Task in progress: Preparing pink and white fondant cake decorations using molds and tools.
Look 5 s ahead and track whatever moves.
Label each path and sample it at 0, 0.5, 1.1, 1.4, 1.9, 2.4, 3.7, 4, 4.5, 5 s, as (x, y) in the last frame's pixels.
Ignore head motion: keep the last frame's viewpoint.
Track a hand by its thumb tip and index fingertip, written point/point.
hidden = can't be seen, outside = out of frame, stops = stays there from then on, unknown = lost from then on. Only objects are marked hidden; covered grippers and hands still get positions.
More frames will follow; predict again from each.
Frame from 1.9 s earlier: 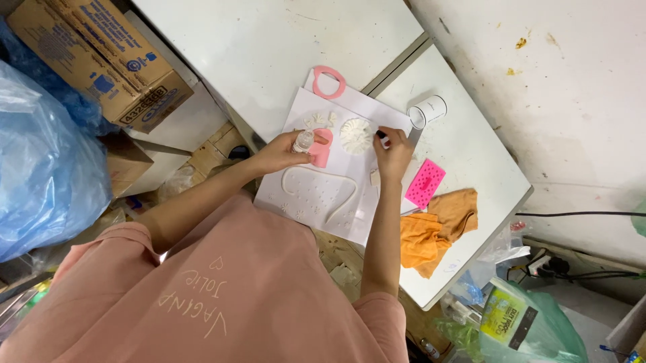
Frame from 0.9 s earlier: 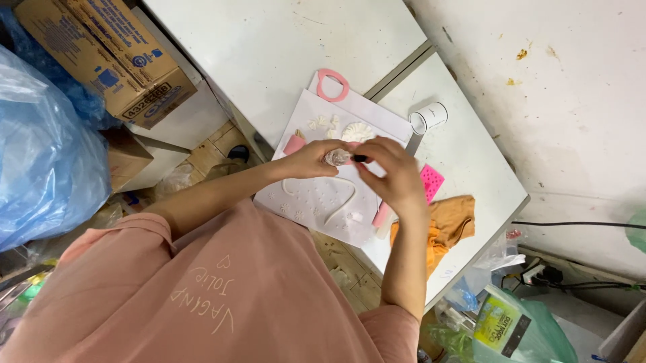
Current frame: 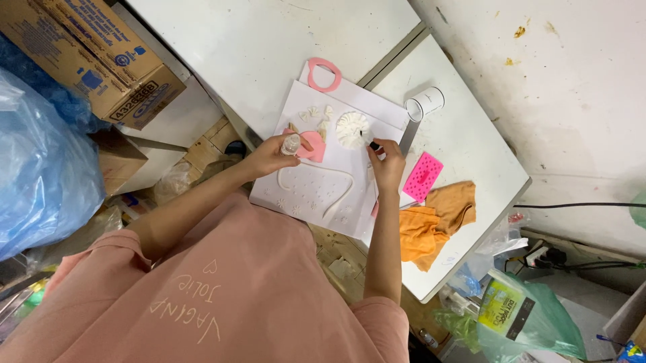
small clear bottle: (291, 144) (289, 142) (291, 143) (291, 144) (293, 142) (310, 147) (286, 144) (289, 143) (283, 140) (300, 154)
black cap with applicator: (374, 146) (371, 139) (362, 139) (380, 138) (369, 145) (352, 151) (377, 150) (370, 152) (371, 138) (303, 146)
pink fondant disc: (310, 143) (309, 140) (311, 140) (310, 141) (312, 141) (329, 140) (307, 142) (310, 141) (304, 134) (316, 151)
left hand: (297, 164)/(308, 152) (296, 162)/(307, 149) (297, 161)/(309, 149) (297, 163)/(309, 150) (299, 162)/(309, 148) (314, 163)/(332, 142) (293, 163)/(297, 156) (295, 161)/(300, 152) (291, 154)/(302, 138) (304, 168)/(319, 146)
right hand: (370, 147)/(377, 140) (360, 140)/(368, 134) (360, 139)/(367, 133) (373, 140)/(379, 134) (363, 148)/(367, 139) (353, 154)/(362, 142) (375, 150)/(383, 143) (369, 150)/(377, 145) (370, 142)/(381, 125) (315, 151)/(311, 128)

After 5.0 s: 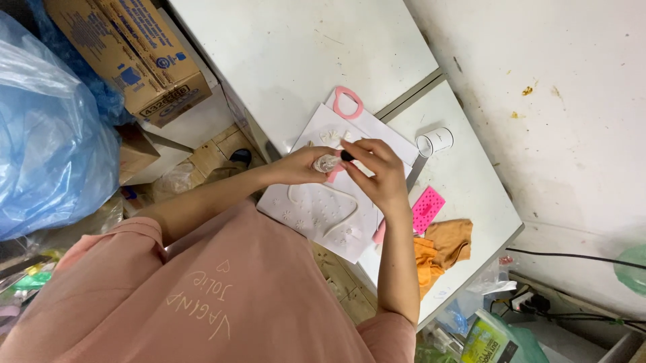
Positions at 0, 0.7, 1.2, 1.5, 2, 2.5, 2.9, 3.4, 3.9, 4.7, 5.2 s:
small clear bottle: (325, 163) (342, 183) (347, 190) (343, 193) (345, 197) (358, 206) (457, 209) (464, 209) stops
black cap with applicator: (346, 155) (356, 192) (361, 201) (359, 201) (359, 200) (440, 208) (473, 212) stops
pink fondant disc: (338, 163) (354, 177) (366, 187) (356, 198) (355, 203) (346, 204) (343, 173) (374, 165) (386, 168) (371, 154) (372, 155)
left hand: (324, 178)/(341, 159) (343, 197)/(357, 185) (344, 206)/(363, 189) (343, 208)/(362, 194) (342, 214)/(355, 205) (346, 225)/(355, 208) (341, 171)/(348, 152) (372, 168)/(375, 158) (369, 164)/(387, 145) (370, 146)/(369, 142) (368, 147)/(368, 142)
right hand: (345, 163)/(346, 140) (356, 191)/(355, 179) (356, 206)/(362, 178) (357, 200)/(357, 189) (354, 204)/(357, 195) (375, 200)/(378, 196) (464, 203)/(472, 211) (466, 197)/(480, 200) (399, 171)/(399, 158) (376, 155)/(389, 149) (376, 157)/(394, 152)

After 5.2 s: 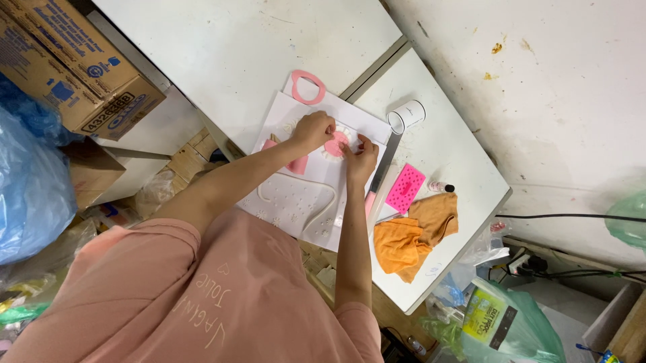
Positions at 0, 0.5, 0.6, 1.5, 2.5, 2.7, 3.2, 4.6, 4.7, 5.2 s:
left hand: (331, 135)/(331, 131) (308, 147)/(321, 132) (311, 145)/(328, 131) (344, 177)/(351, 143) (315, 180)/(329, 147) (318, 179)/(325, 142) (321, 177)/(326, 137) (323, 150)/(339, 131) (328, 162)/(343, 139) (332, 175)/(337, 137)
right hand: (341, 145)/(359, 137) (341, 165)/(348, 147) (341, 164)/(348, 145) (357, 178)/(364, 161) (327, 168)/(333, 146) (328, 170)/(334, 147) (333, 166)/(337, 144) (337, 159)/(347, 141) (340, 163)/(347, 144) (342, 170)/(345, 146)

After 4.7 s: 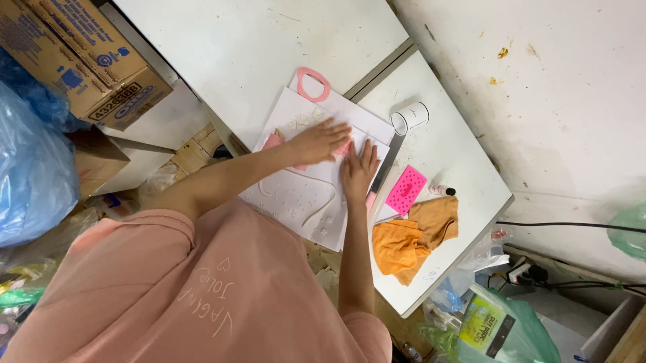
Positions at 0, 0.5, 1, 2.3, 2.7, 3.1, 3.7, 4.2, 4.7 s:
white work board: (312, 171) (312, 171) (312, 171) (312, 171) (312, 171) (312, 171) (312, 171) (307, 157) (314, 120)
left hand: (332, 159)/(348, 136) (336, 171)/(343, 134) (305, 84)/(299, 73) (325, 219)/(336, 209) (314, 153)/(311, 185) (314, 164)/(347, 202) (228, 151)/(232, 152) (252, 162)/(250, 166) (246, 106)/(233, 101)
right hand: (344, 160)/(352, 141) (346, 167)/(350, 144) (349, 206)/(352, 186) (344, 206)/(325, 181) (345, 216)/(338, 200) (338, 200)/(342, 190) (379, 232)/(362, 240) (338, 225)/(328, 240) (356, 201)/(353, 200)

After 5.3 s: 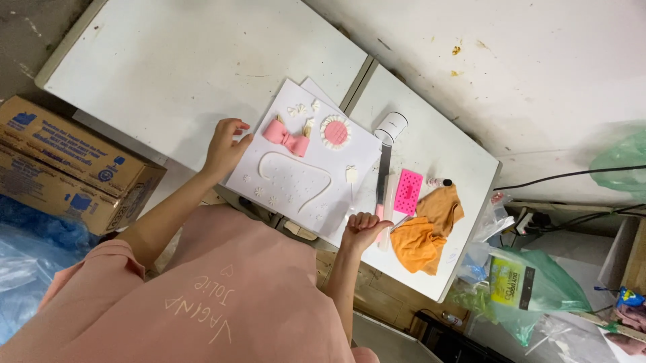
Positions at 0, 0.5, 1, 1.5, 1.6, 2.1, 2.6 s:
pink fondant scrap: hidden (326, 175) (322, 169) (350, 198) (356, 205) (361, 215) (381, 203)
left hand: (251, 139)/(245, 128) (321, 175)/(331, 167) (326, 179)/(334, 168) (350, 205)/(363, 189) (355, 213)/(371, 190) (360, 213)/(370, 212) (372, 218)/(396, 202)
right hand: (395, 227)/(371, 229) (332, 186)/(337, 167) (336, 190)/(344, 177) (367, 200)/(340, 191) (368, 207)/(349, 198) (372, 215)/(353, 208) (393, 195)/(377, 195)

